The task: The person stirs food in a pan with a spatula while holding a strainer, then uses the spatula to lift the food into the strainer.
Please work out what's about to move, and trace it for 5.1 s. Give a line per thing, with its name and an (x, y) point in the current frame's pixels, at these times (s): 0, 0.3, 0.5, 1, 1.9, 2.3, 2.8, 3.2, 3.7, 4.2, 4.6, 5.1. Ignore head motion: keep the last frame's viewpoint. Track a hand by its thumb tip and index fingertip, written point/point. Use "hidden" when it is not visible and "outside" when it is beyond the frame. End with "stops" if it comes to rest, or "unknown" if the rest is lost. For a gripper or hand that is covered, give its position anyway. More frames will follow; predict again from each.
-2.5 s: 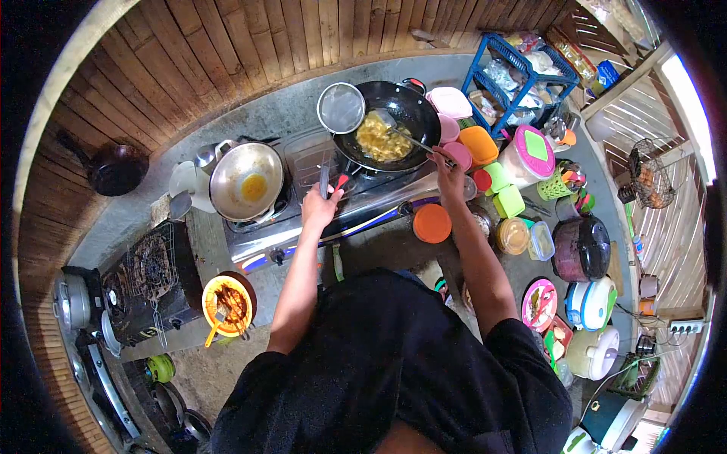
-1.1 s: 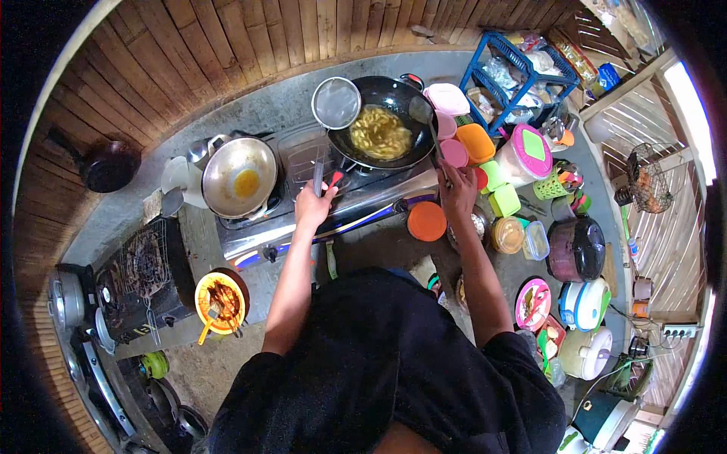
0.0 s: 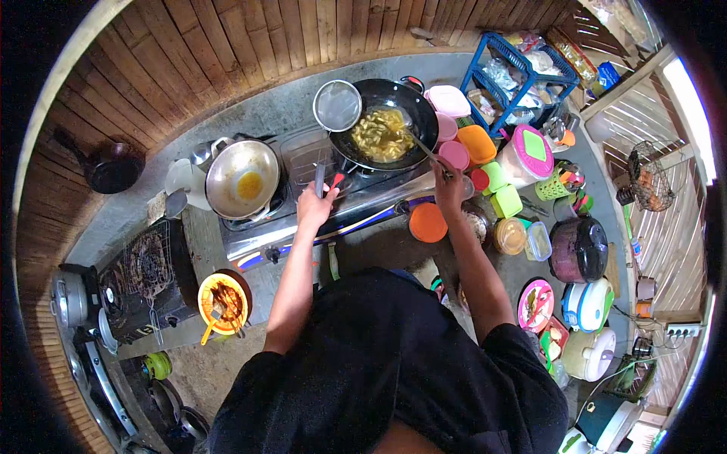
metal spatula: (413, 135) (395, 135) (411, 125) (409, 153) (411, 146) (390, 135) (418, 147) (398, 143) (425, 142) (411, 134) (416, 132) (421, 126)
right hand: (432, 161)/(436, 153) (429, 158)/(427, 151) (431, 163)/(435, 152) (439, 178)/(438, 172) (432, 153)/(431, 149) (428, 164)/(427, 156) (443, 172)/(444, 165) (436, 169)/(434, 162) (442, 172)/(442, 163) (441, 170)/(440, 162) (439, 159)/(442, 153) (441, 162)/(443, 153)

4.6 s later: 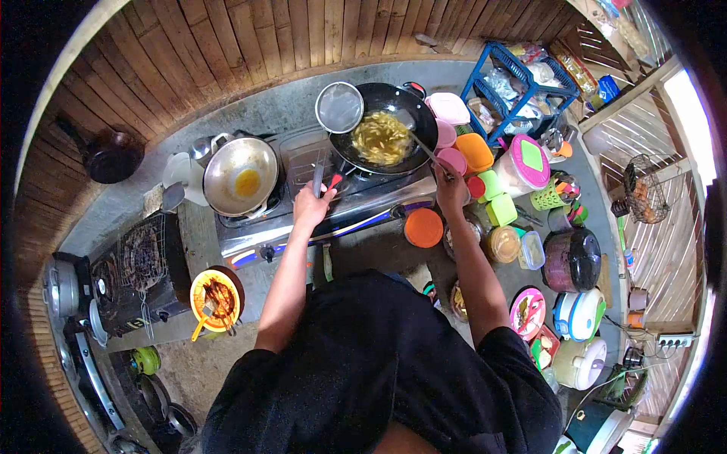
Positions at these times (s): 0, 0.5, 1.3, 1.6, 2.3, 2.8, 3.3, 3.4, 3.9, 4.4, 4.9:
metal spatula: (416, 137) (421, 132) (423, 135) (413, 149) (402, 137) (424, 133) (397, 152) (399, 144) (423, 151) (410, 134) (413, 149)
right hand: (437, 165)/(440, 159) (440, 168)/(441, 159) (440, 165)/(442, 157) (435, 165)/(433, 159) (427, 152)/(425, 148) (442, 163)/(444, 155) (436, 172)/(432, 167) (437, 171)/(433, 166) (443, 182)/(445, 175) (439, 170)/(438, 162) (438, 171)/(439, 166)

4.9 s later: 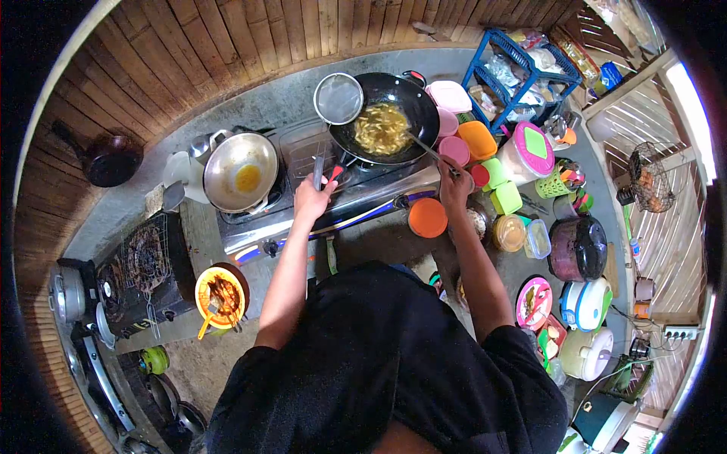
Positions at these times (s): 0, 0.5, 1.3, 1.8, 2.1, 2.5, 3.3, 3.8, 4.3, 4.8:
metal spatula: (415, 138) (422, 125) (414, 118) (412, 146) (401, 138) (422, 119) (425, 123) (402, 154) (430, 126) (388, 143)
right hand: (440, 159)/(442, 154) (441, 156)/(443, 146) (441, 153)/(442, 145) (440, 172)/(441, 164) (437, 162)/(436, 156) (438, 147)/(440, 139) (447, 158)/(447, 147) (435, 169)/(431, 166) (444, 159)/(445, 150) (434, 161)/(430, 156)

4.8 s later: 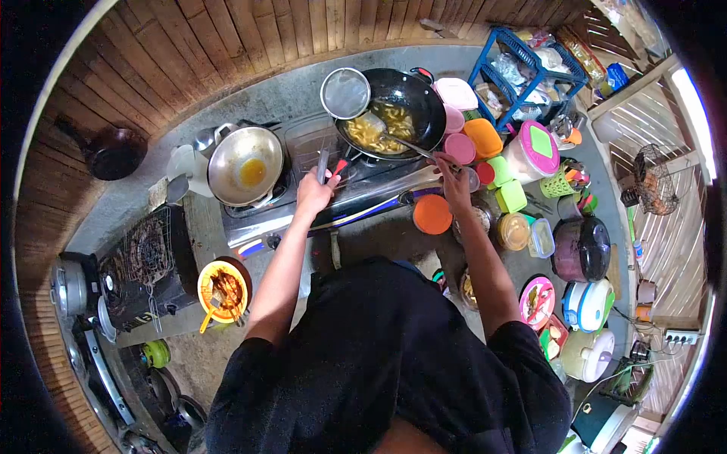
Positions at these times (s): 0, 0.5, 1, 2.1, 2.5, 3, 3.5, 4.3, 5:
metal spatula: (394, 138) (439, 125) (403, 136) (432, 120) (415, 140) (434, 125) (405, 134) (409, 138) (419, 136)
right hand: (440, 157)/(436, 153) (452, 157)/(454, 148) (444, 160)/(440, 154) (447, 155)/(449, 146) (449, 168)/(448, 161) (451, 160)/(452, 153) (445, 166)/(441, 158) (446, 163)/(443, 157) (451, 163)/(449, 158)

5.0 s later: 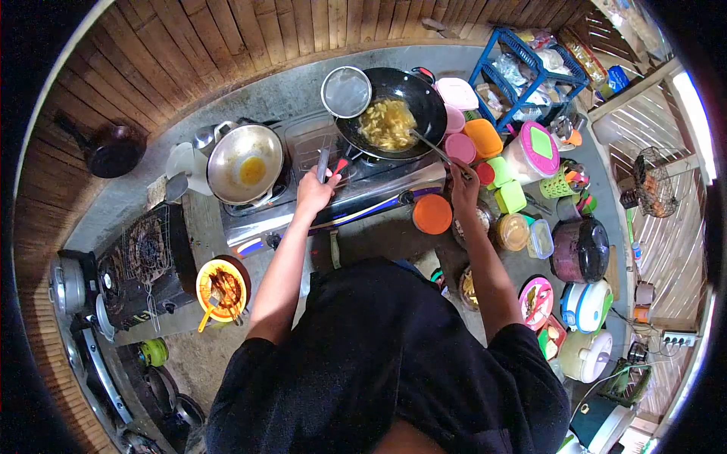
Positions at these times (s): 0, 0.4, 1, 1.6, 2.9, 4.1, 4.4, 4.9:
metal spatula: (420, 136) (412, 124) (417, 140) (435, 125) (404, 121) (437, 117) (428, 138) (419, 119)
right hand: (452, 163)/(450, 158) (447, 163)/(446, 154) (450, 167)/(450, 160) (453, 153)/(456, 148) (445, 144)/(441, 141) (450, 157)/(452, 148) (450, 170)/(453, 164) (442, 162)/(443, 154)

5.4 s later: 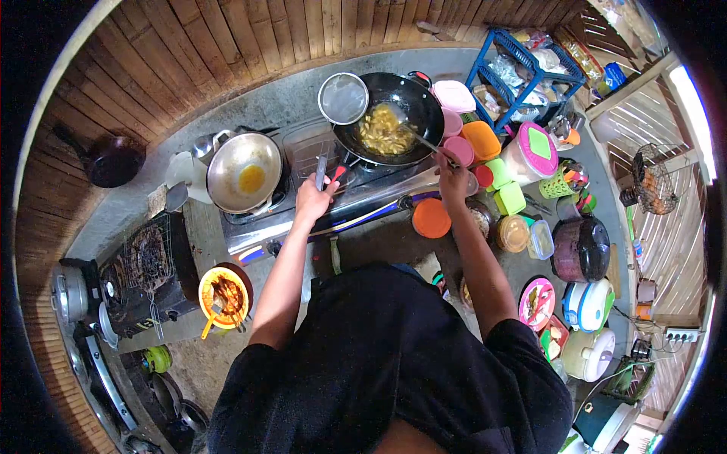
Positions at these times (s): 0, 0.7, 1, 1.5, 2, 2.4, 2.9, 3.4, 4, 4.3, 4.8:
metal spatula: (415, 133) (431, 135) (403, 148) (430, 122) (397, 132) (430, 122) (399, 138) (425, 127) (422, 126) (430, 137) (414, 124)
right hand: (438, 153)/(438, 149) (448, 163)/(450, 158) (442, 169)/(439, 166) (448, 152)/(449, 147) (439, 149)/(436, 144) (453, 155)/(453, 149) (441, 163)/(437, 159) (449, 158)/(450, 152) (447, 161)/(447, 155) (451, 170)/(452, 163) (445, 166)/(443, 158)

